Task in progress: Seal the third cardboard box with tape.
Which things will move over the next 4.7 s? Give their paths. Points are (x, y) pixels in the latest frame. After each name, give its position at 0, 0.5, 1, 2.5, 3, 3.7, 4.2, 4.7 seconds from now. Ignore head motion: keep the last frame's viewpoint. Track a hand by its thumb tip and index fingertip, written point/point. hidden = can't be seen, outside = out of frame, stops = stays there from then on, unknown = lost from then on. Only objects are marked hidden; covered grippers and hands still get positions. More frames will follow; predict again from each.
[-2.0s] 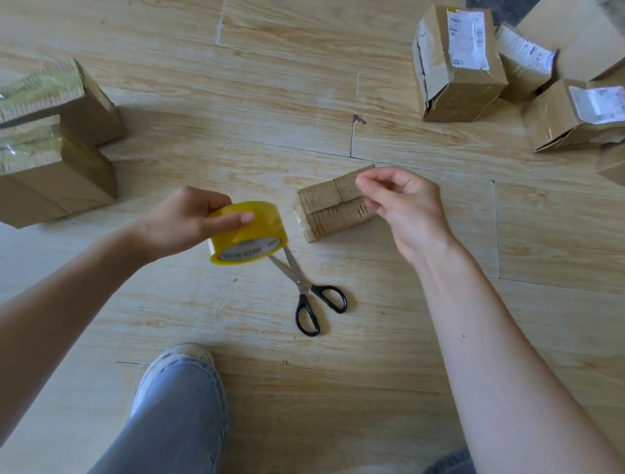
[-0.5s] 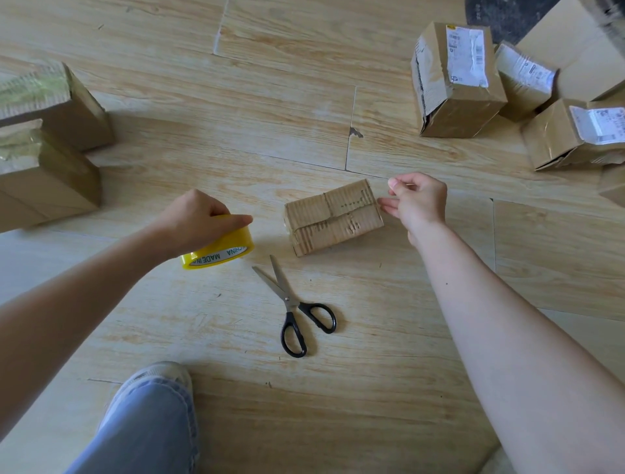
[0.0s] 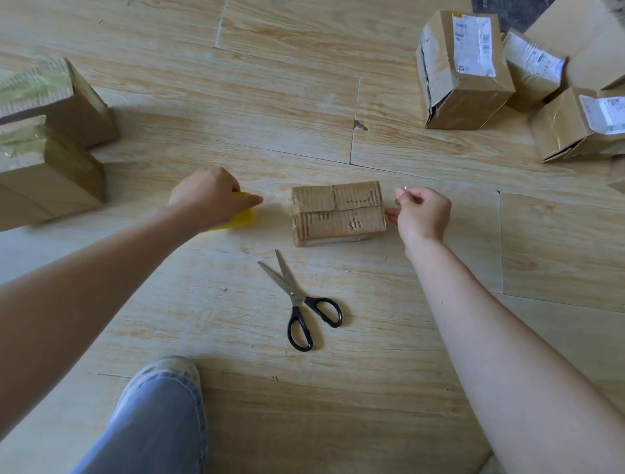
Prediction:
yellow tape roll: (230, 214) (248, 206) (216, 198) (210, 196) stops
black-handled scissors: (298, 300) (298, 300) (298, 300) (298, 301) (275, 292) (278, 246) (297, 274) (299, 282)
small cardboard box: (338, 212) (341, 212) (339, 213) (342, 213) (342, 213) (337, 208) (341, 208) (350, 216)
left hand: (258, 192)/(225, 210) (271, 189)/(261, 162) (264, 208)/(319, 189) (265, 207)/(274, 178) (261, 196)/(272, 176) (258, 201)/(304, 175) (263, 205)/(308, 176) (259, 205)/(296, 163)
right hand: (399, 193)/(398, 191) (390, 201)/(386, 202) (387, 194)/(389, 199) (303, 322)/(321, 300) (250, 303)/(271, 313) (262, 250)/(278, 277) (307, 289)/(313, 283) (292, 207)/(312, 173)

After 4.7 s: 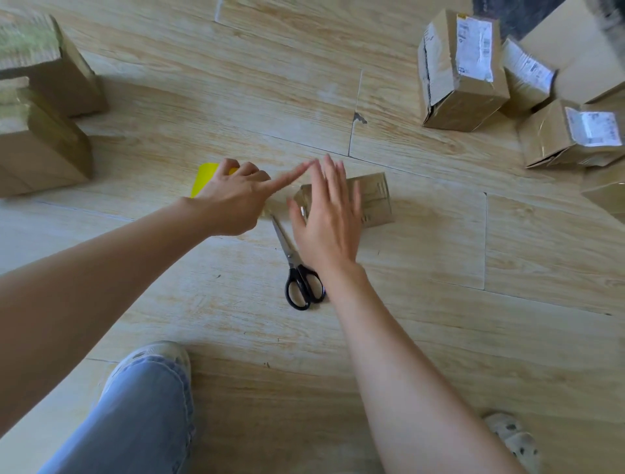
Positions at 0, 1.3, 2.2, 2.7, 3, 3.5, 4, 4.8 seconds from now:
yellow tape roll: (208, 181) (229, 202) (234, 234) (227, 230) (249, 225) (261, 225) (246, 229) (261, 226)
left hand: (258, 192)/(302, 152) (234, 200)/(244, 169) (249, 237)/(227, 245) (272, 221)/(229, 231) (291, 221)/(239, 224) (301, 217)/(249, 222) (298, 225)/(244, 227) (297, 226)/(238, 228)
right hand: (293, 196)/(314, 163) (246, 207)/(238, 216) (277, 198)/(279, 203) (380, 207)/(379, 211) (411, 208)/(410, 210) (417, 207)/(414, 209) (422, 205)/(420, 207) (410, 205)/(409, 207)

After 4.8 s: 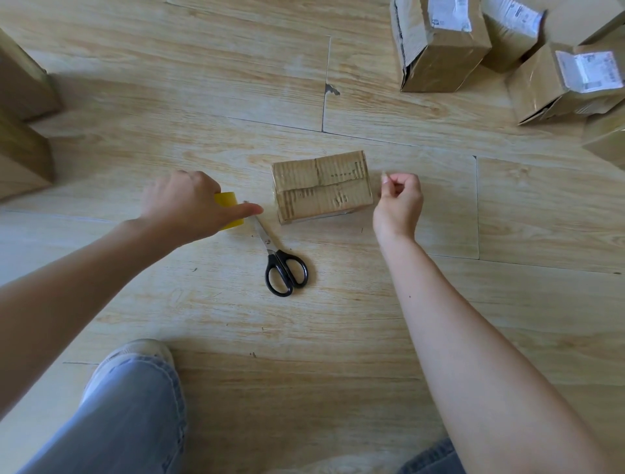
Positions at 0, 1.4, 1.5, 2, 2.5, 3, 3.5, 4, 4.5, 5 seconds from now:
yellow tape roll: (223, 211) (226, 211) (227, 211) (232, 211) (233, 215) (218, 219) (232, 176) (213, 157) (225, 164) (270, 191)
small cardboard box: (322, 187) (307, 195) (307, 194) (314, 191) (312, 193) (310, 195) (308, 183) (302, 193) (324, 203) (352, 215)
left hand: (263, 208)/(202, 216) (263, 209)/(210, 215) (263, 210)/(210, 214) (257, 199)/(211, 212) (267, 207)/(213, 216) (261, 210)/(213, 213) (226, 207)/(229, 153) (232, 179)/(239, 126) (239, 196)/(254, 149) (287, 220)/(294, 176)
right hand: (388, 176)/(388, 178) (303, 211)/(356, 174) (302, 211)/(358, 174) (247, 225)/(246, 182) (266, 190)/(284, 151) (286, 229)/(272, 146) (307, 217)/(325, 146) (305, 228)/(332, 162) (325, 243)/(351, 168) (354, 256)/(382, 189)

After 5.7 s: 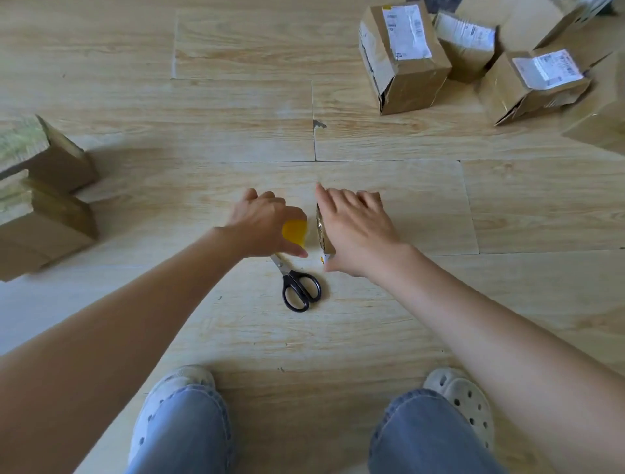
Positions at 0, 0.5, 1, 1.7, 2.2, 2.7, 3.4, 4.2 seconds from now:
yellow tape roll: (292, 232) (304, 207) (322, 201) (315, 214) (295, 219) (294, 231) (299, 236) (293, 232)
small cardboard box: (337, 235) (347, 228) (355, 231) (364, 245) stops
left hand: (310, 252)/(305, 217) (301, 232)/(300, 193) (333, 223)/(335, 180) (325, 236)/(329, 199) (308, 239)/(315, 200) (304, 250)/(305, 219) (308, 258)/(306, 225) (298, 251)/(299, 215)
right hand: (321, 257)/(319, 174) (351, 259)/(366, 197) (357, 260)/(383, 207) (374, 282)/(394, 228) (376, 292)/(397, 235) (376, 292)/(397, 235) (332, 293)/(345, 225) (323, 257)/(332, 203)

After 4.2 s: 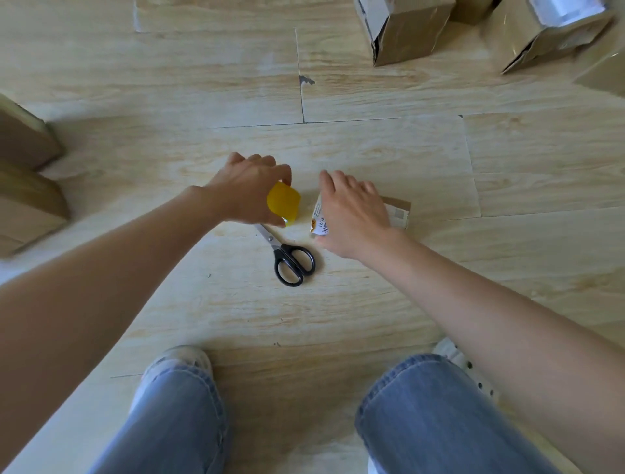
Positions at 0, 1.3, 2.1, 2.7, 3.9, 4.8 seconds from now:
yellow tape roll: (282, 202) (238, 168) (221, 180) (246, 192) (256, 207) (247, 203)
small cardboard box: (361, 217) (319, 193) (292, 195) (297, 196) (323, 196) (294, 192)
left hand: (288, 223)/(287, 183) (255, 193)/(267, 135) (242, 195)/(242, 150) (260, 211)/(257, 175) (272, 217)/(261, 186) (266, 216)/(256, 182)
right hand: (315, 228)/(322, 169) (326, 229)/(341, 152) (307, 230)/(317, 159) (315, 235)/(328, 165) (350, 232)/(352, 162) (280, 271)/(290, 250)

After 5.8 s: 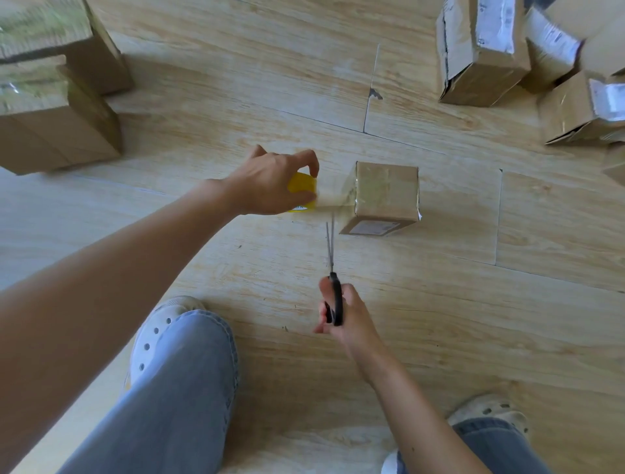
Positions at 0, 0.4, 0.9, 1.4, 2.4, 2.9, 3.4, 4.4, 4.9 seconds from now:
yellow tape roll: (301, 191) (305, 193) (301, 195) (313, 172) (303, 186) (291, 194) (288, 193) (272, 200) (268, 193)
black-handled scissors: (332, 274) (332, 234) (328, 248) (341, 250) (320, 264) (316, 261) stops
left hand: (315, 190)/(311, 171) (319, 195)/(316, 175) (314, 203)/(311, 181) (355, 167)/(313, 163) (308, 165)/(311, 160) (295, 180)/(308, 167) (293, 188)/(303, 177) (274, 216)/(268, 206) (273, 214)/(273, 199)
right hand: (316, 278)/(315, 292) (318, 239)/(315, 261) (312, 255)/(324, 276) (321, 257)/(341, 274) (329, 269)/(328, 262) (365, 198)/(368, 167) (307, 181)/(315, 177) (294, 192)/(295, 206) (353, 185)/(382, 154)

